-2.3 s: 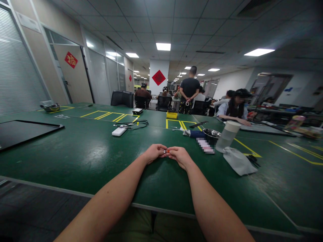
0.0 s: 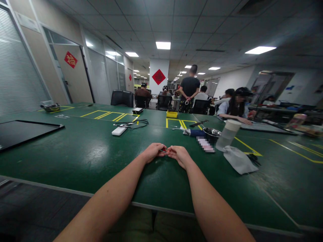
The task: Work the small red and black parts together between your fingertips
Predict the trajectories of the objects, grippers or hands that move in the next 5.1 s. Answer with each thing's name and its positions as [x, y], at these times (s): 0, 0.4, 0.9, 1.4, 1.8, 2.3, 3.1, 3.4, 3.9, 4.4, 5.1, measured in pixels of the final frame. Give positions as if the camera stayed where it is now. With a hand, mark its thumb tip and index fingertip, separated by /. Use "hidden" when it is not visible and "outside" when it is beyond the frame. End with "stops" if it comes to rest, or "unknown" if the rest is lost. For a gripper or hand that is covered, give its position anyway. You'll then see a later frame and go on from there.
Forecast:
left hand: [165, 147]/[167, 149] [165, 152]/[168, 149] [164, 149]/[168, 148] [164, 152]/[168, 150] [164, 153]/[169, 149] [165, 152]/[169, 150] [167, 150]/[169, 149] [164, 143]/[168, 148] [166, 152]/[168, 149] [165, 148]/[169, 149] [164, 152]/[168, 148]

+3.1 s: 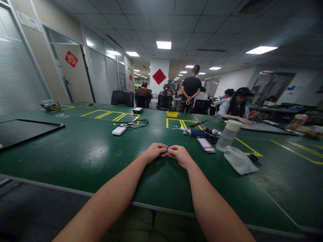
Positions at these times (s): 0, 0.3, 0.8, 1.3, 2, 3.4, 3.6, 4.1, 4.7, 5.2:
left hand: [167, 150]/[170, 149] [164, 143]/[168, 148] [167, 152]/[168, 149] [166, 148]/[169, 148] [165, 151]/[168, 148] stops
right hand: [168, 150]/[168, 150] [172, 144]/[169, 149] [168, 152]/[168, 150] [172, 144]/[169, 149] [168, 150]/[168, 150] stops

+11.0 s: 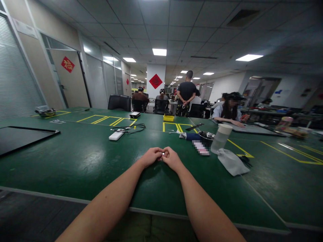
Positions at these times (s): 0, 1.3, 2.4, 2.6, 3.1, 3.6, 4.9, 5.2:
small red and black parts: [163, 154] [152, 146] hidden hidden hidden hidden hidden hidden
left hand: [162, 155]/[165, 154] [152, 146]/[153, 144] [135, 154]/[133, 156] [103, 154]/[100, 157] [87, 155]/[85, 159] [88, 154]/[84, 158] [122, 141]/[127, 143] [151, 142]/[155, 145]

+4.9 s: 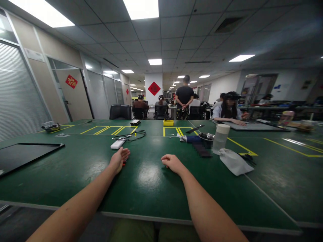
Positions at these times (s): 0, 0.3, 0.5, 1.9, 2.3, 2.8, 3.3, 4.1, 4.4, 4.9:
left hand: [123, 148]/[128, 150] [152, 148]/[156, 151] [166, 153]/[167, 154] [159, 161]/[163, 158] [161, 158]/[163, 156] [161, 159]/[162, 156] [161, 160]/[163, 158] stops
right hand: [163, 162]/[161, 161] [164, 161]/[162, 159] [164, 165]/[162, 163] [166, 161]/[163, 159] [166, 156]/[164, 155] [165, 161]/[163, 159] stops

